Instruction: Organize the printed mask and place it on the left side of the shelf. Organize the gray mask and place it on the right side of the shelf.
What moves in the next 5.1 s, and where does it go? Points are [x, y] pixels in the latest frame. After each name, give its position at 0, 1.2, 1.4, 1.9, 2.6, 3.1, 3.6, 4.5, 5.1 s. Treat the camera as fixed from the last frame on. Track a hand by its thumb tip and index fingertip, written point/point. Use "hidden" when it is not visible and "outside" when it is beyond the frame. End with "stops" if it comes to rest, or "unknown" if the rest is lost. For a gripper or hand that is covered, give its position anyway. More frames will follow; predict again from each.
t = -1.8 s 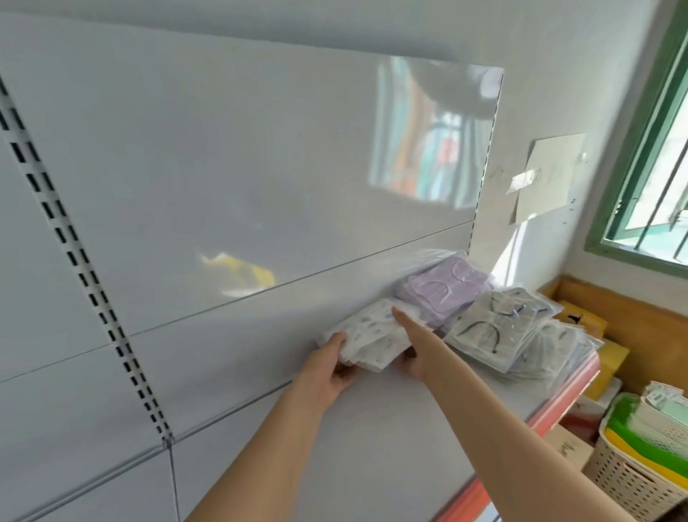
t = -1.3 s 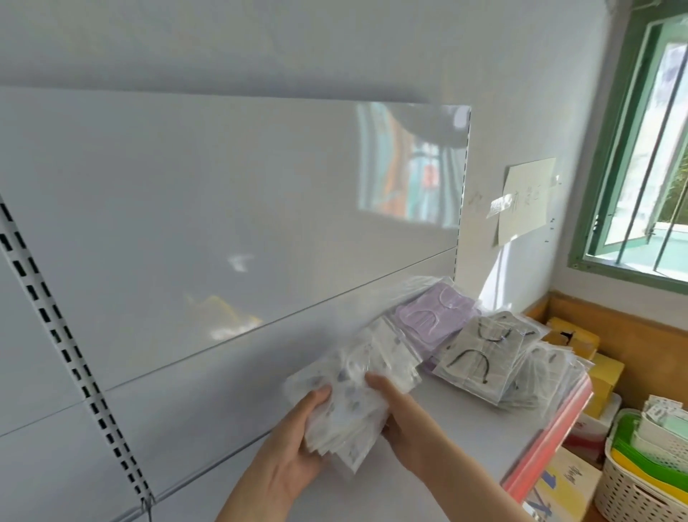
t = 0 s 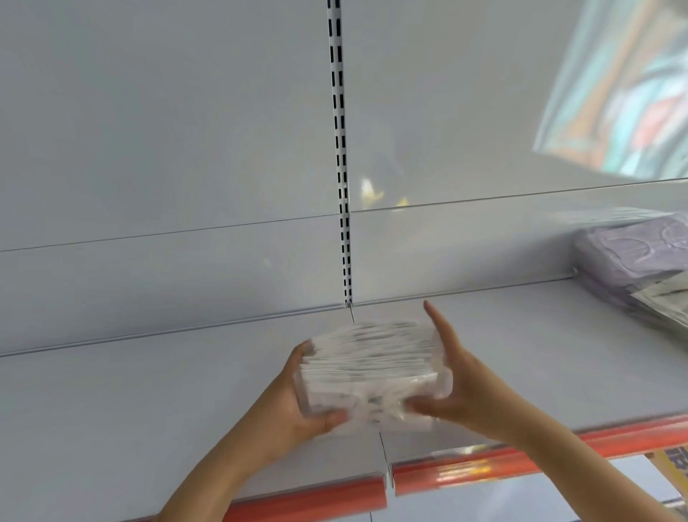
stack of white printed masks: [373, 375] outside outside outside outside outside outside hidden hidden
left hand: [355, 425]/[328, 344] outside outside outside outside outside [37, 394]/[77, 343] [631, 356]/[597, 338] outside
right hand: [405, 403]/[428, 299] outside/[30, 351] outside outside outside outside [85, 247]/[116, 223] outside outside

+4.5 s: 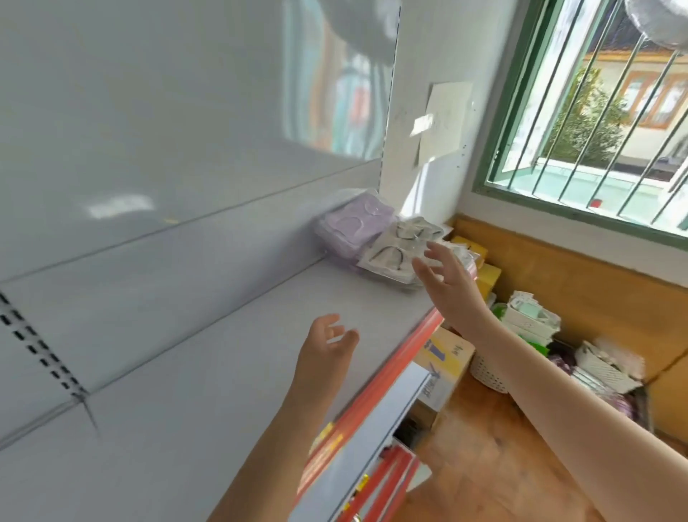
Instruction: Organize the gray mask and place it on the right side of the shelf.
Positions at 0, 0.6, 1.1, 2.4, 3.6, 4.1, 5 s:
stack of gray masks: [401, 252] [407, 255] [412, 261] [314, 327] [329, 309] [338, 333] [318, 309]
left hand: [362, 329]/[343, 318] [391, 244]/[392, 259] [396, 264]/[382, 277] [288, 348]/[262, 340] [324, 361]/[258, 311] [324, 368]/[274, 334] [298, 365]/[260, 324]
right hand: [411, 259]/[423, 244] [417, 237]/[429, 245] [430, 244]/[428, 246] [341, 305]/[325, 286] [372, 301]/[336, 258] [329, 272]/[316, 254] [357, 304]/[328, 254]

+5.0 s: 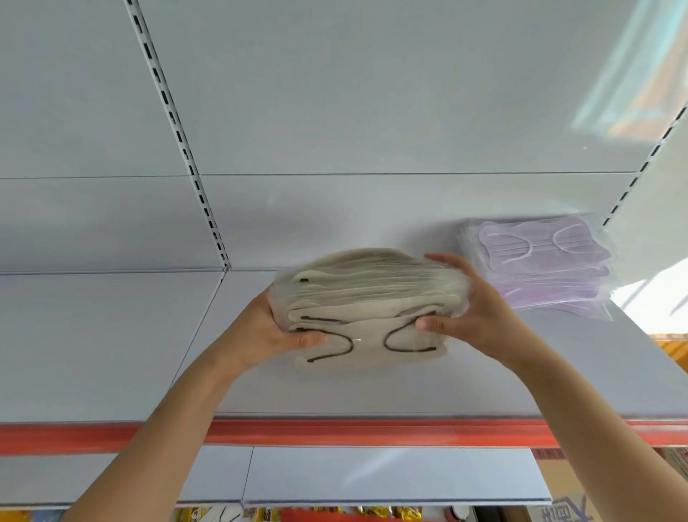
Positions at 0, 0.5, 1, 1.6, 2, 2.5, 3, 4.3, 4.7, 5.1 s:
stack of gray masks: [371, 307] [367, 331] [362, 324] [362, 345] [367, 331] [373, 340] [372, 305] outside outside outside
left hand: [321, 343]/[320, 287] [326, 374]/[317, 296] [322, 360]/[319, 303] [324, 371]/[329, 316] [323, 382]/[309, 292] [327, 387]/[314, 303] [333, 344]/[315, 296] outside outside outside
right hand: [413, 330]/[427, 260] [413, 356]/[420, 270] [418, 332]/[425, 258] [407, 359]/[411, 272] [421, 346]/[425, 267] [420, 366]/[422, 271] [409, 325]/[412, 270] outside outside outside

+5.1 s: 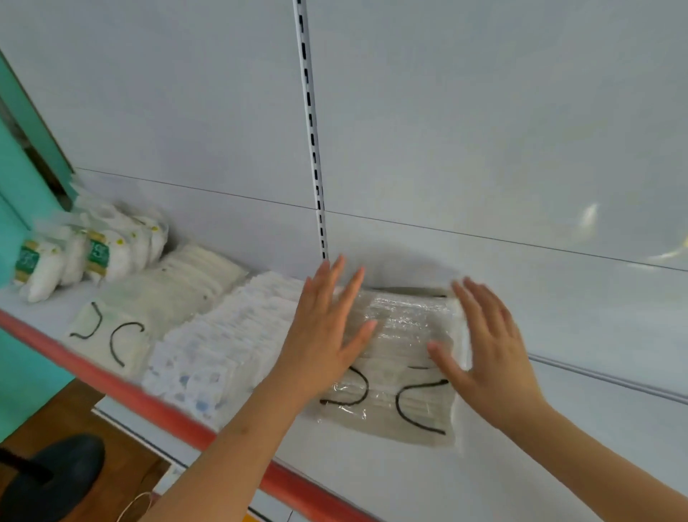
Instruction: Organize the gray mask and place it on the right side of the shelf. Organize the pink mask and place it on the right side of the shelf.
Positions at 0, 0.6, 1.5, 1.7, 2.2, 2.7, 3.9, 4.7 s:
stack of gray masks: [394, 364] [376, 391] [365, 393] [373, 400] hidden hidden hidden hidden
left hand: [377, 325]/[361, 270] [387, 333]/[380, 294] [350, 394]/[358, 342] [360, 382]/[359, 331] [656, 494]/[614, 400] unknown
right hand: [420, 343]/[446, 287] [389, 340]/[418, 303] [364, 435]/[375, 362] [402, 364]/[409, 315] outside/[686, 306] unknown

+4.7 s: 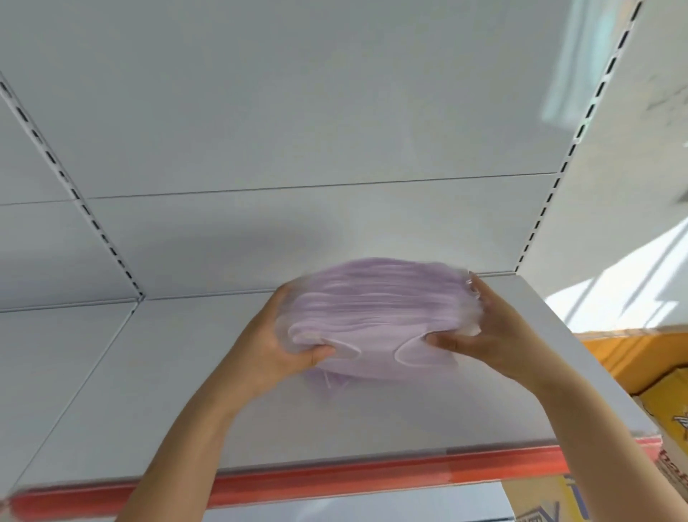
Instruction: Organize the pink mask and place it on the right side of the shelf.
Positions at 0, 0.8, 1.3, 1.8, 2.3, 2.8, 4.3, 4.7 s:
stack of pink masks: [380, 317] [223, 327] [212, 323] [297, 344] [306, 360] [324, 370] [325, 363] [313, 341]
single wrapped pink mask: [333, 382] [333, 382] [324, 364] [280, 433] [300, 450] hidden hidden hidden
left hand: [334, 354]/[316, 284] [207, 353]/[201, 334] [201, 336]/[179, 321] [255, 347]/[261, 316] [274, 409]/[260, 329] [289, 403]/[273, 333] [289, 412]/[270, 317] [266, 401]/[246, 345]
right hand: [428, 343]/[438, 277] [353, 310]/[359, 287] [354, 333]/[364, 320] [347, 354]/[353, 332] [356, 364]/[387, 277] [366, 400]/[397, 254] [384, 388]/[375, 290] unknown

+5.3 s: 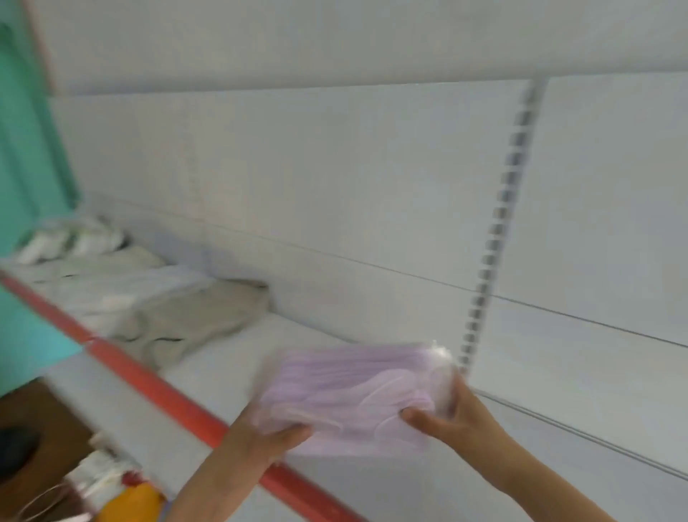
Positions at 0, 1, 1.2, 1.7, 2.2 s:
stack of pink masks: [353, 398] [265, 348] [267, 355] [257, 363] [246, 352]
left hand: [291, 427]/[290, 390] [264, 301]/[263, 271] [275, 321]/[287, 298] [258, 328]/[281, 307] [223, 373]/[251, 333]
right hand: [385, 414]/[399, 361] [298, 320]/[328, 294] [279, 323]/[311, 308] [273, 325]/[306, 316] [223, 384]/[263, 344]

